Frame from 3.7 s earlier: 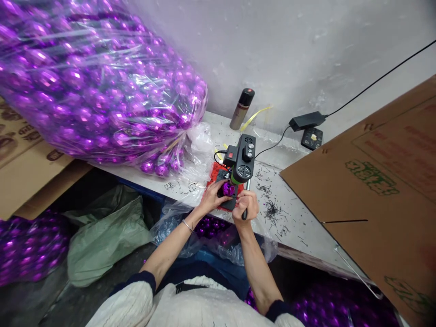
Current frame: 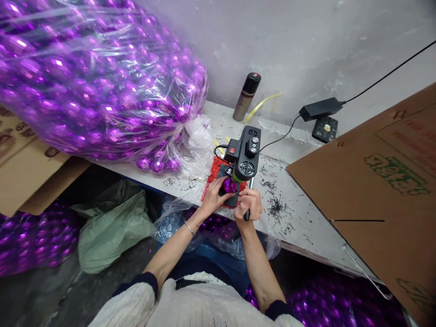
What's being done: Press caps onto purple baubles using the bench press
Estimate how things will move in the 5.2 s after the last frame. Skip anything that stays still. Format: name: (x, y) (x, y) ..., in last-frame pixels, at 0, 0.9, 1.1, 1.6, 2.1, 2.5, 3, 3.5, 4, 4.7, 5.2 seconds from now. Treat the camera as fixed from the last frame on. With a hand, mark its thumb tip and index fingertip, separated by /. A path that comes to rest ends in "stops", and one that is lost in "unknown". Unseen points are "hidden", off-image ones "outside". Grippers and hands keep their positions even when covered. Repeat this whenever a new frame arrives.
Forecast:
press lever with black handle: (247, 213) (254, 211) (252, 211) (250, 212) (250, 211) (251, 212) (255, 211) (260, 207) (263, 204) (262, 206) (247, 213)
purple bauble: (230, 185) (224, 227) hidden hidden hidden hidden hidden hidden hidden hidden hidden
purple bauble: hidden hidden hidden hidden (187, 136) (194, 172) (216, 186) (222, 183) (222, 181) (229, 186) (229, 185)
left hand: (233, 194)/(228, 178) (228, 240)/(226, 216) (207, 196)/(208, 187) (181, 143)/(178, 133) (196, 146)/(190, 131) (194, 170)/(195, 169) (214, 180)/(217, 178) (226, 184)/(219, 176) (226, 186)/(220, 174) (233, 193)/(228, 177) (232, 193)/(228, 176)
right hand: (245, 199)/(237, 201) (253, 192)/(244, 201) (251, 194)/(241, 203) (250, 195)/(240, 202) (249, 195)/(240, 203) (248, 195)/(239, 202) (252, 193)/(243, 200) (255, 189)/(245, 196) (258, 185)/(248, 196) (256, 188)/(246, 196) (246, 198)/(238, 201)

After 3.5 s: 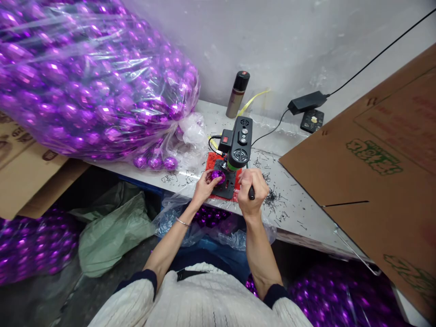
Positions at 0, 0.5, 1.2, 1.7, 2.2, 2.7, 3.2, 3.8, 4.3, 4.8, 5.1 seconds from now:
press lever with black handle: (251, 192) (254, 189) (253, 191) (241, 200) (241, 201) (251, 194) (245, 198) stops
purple bauble: (218, 177) (218, 175) (224, 179) (225, 179) (226, 178) (221, 199) hidden hidden hidden hidden hidden
purple bauble: hidden hidden hidden hidden hidden hidden hidden (181, 142) (205, 177) (219, 180) (223, 180)
left hand: (221, 177)/(215, 171) (221, 179)/(216, 169) (228, 186)/(223, 171) (228, 185)/(223, 170) (228, 186)/(224, 171) (227, 212)/(221, 191) (187, 145)/(187, 141) (188, 143)/(182, 136) (204, 175)/(206, 173) (224, 185)/(218, 173) (226, 186)/(223, 171)
right hand: (246, 175)/(238, 184) (248, 171)/(241, 183) (247, 174)/(239, 183) (239, 186)/(233, 190) (239, 189)/(232, 192) (247, 178)/(238, 188) (243, 183)/(235, 190) stops

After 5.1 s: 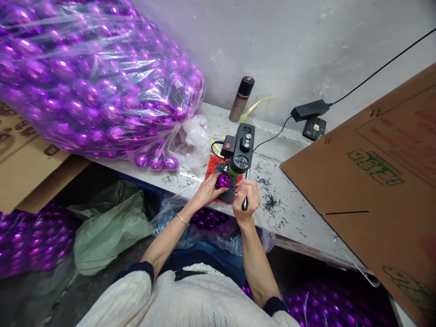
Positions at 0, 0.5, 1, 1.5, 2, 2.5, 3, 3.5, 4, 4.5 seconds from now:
purple bauble: hidden hidden hidden hidden hidden hidden hidden (192, 158) (213, 181) (223, 180)
left hand: (227, 189)/(224, 174) (229, 189)/(225, 173) (230, 190)/(226, 174) (230, 190)/(225, 174) (203, 185)/(202, 177) (185, 140)/(179, 126) (186, 140)/(186, 133) (190, 149)/(194, 151) (212, 178)/(212, 170) (226, 188)/(220, 174)

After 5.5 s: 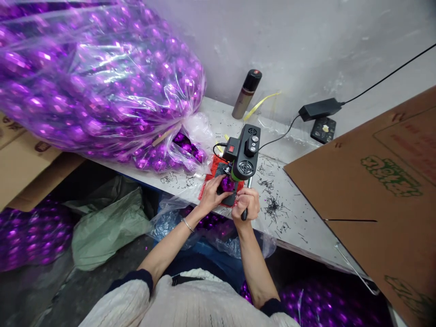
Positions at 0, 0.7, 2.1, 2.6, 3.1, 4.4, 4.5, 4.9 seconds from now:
press lever with black handle: (245, 213) (254, 209) (259, 206) (257, 207) (253, 210) (250, 210) (258, 206) (250, 209)
purple bauble: hidden hidden (211, 178) (223, 182) (228, 184) (228, 183) (224, 189) hidden
left hand: (232, 193)/(226, 176) (231, 193)/(225, 176) (210, 179)/(208, 169) (227, 189)/(221, 174) (230, 192)/(227, 175) (230, 191)/(225, 175) (228, 200)/(222, 182) (216, 222)/(214, 210)
right hand: (243, 199)/(236, 201) (252, 193)/(241, 200) (255, 188)/(245, 198) (253, 189)/(244, 198) (251, 193)/(241, 199) (249, 194)/(240, 200) (253, 190)/(243, 198) (248, 193)/(239, 201)

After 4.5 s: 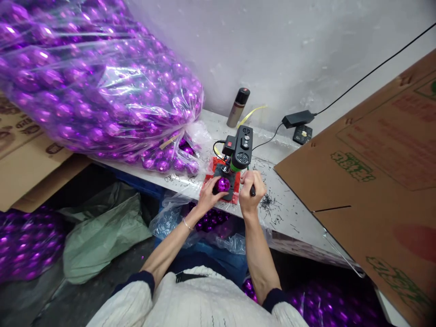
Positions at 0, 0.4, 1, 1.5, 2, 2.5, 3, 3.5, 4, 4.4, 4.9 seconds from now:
press lever with black handle: (253, 190) (246, 194) (245, 194) (246, 194) (246, 196) (245, 197) (242, 201) (241, 201) (254, 189) (246, 196) (245, 197)
purple bauble: hidden hidden (191, 147) (206, 181) (222, 180) (226, 182) (226, 182) (226, 182) (222, 194) hidden hidden
left hand: (227, 195)/(221, 179) (216, 216)/(214, 205) (196, 151)/(190, 142) (202, 177)/(203, 171) (224, 186)/(219, 173) (229, 187)/(224, 174) (229, 188)/(224, 175) (228, 187)/(224, 175) (226, 206)/(221, 188) (215, 221)/(215, 209) (201, 151)/(198, 148)
right hand: (248, 177)/(240, 185) (244, 180)/(237, 188) (242, 181)/(236, 188) (244, 181)/(237, 188) (243, 182)/(237, 188) (243, 183)/(236, 188) (240, 188)/(233, 190) (240, 189)/(233, 191) (250, 175)/(241, 185) (244, 181)/(236, 188) (244, 182)/(235, 188)

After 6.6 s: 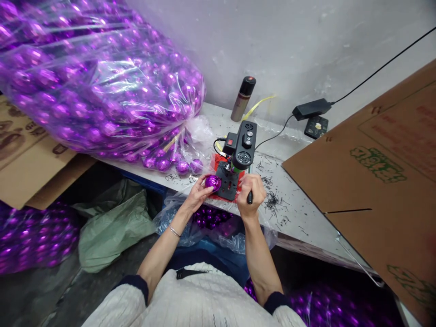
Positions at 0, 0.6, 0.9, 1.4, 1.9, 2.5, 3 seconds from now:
press lever with black handle: (250, 196) (251, 195) (251, 195) (251, 194) (263, 182) stops
purple bauble: (213, 183) (217, 179) (216, 181) (218, 190) (220, 202) (284, 306) hidden
left hand: (213, 188)/(211, 175) (221, 183)/(215, 172) (221, 186)/(215, 174) (214, 190)/(220, 181) (221, 201)/(223, 193) (204, 202)/(204, 196) (182, 166)/(179, 162)
right hand: (248, 181)/(240, 188) (248, 180)/(240, 187) (248, 180)/(240, 188) (248, 179)/(240, 185) (235, 198)/(249, 184) (301, 304)/(287, 299) unknown

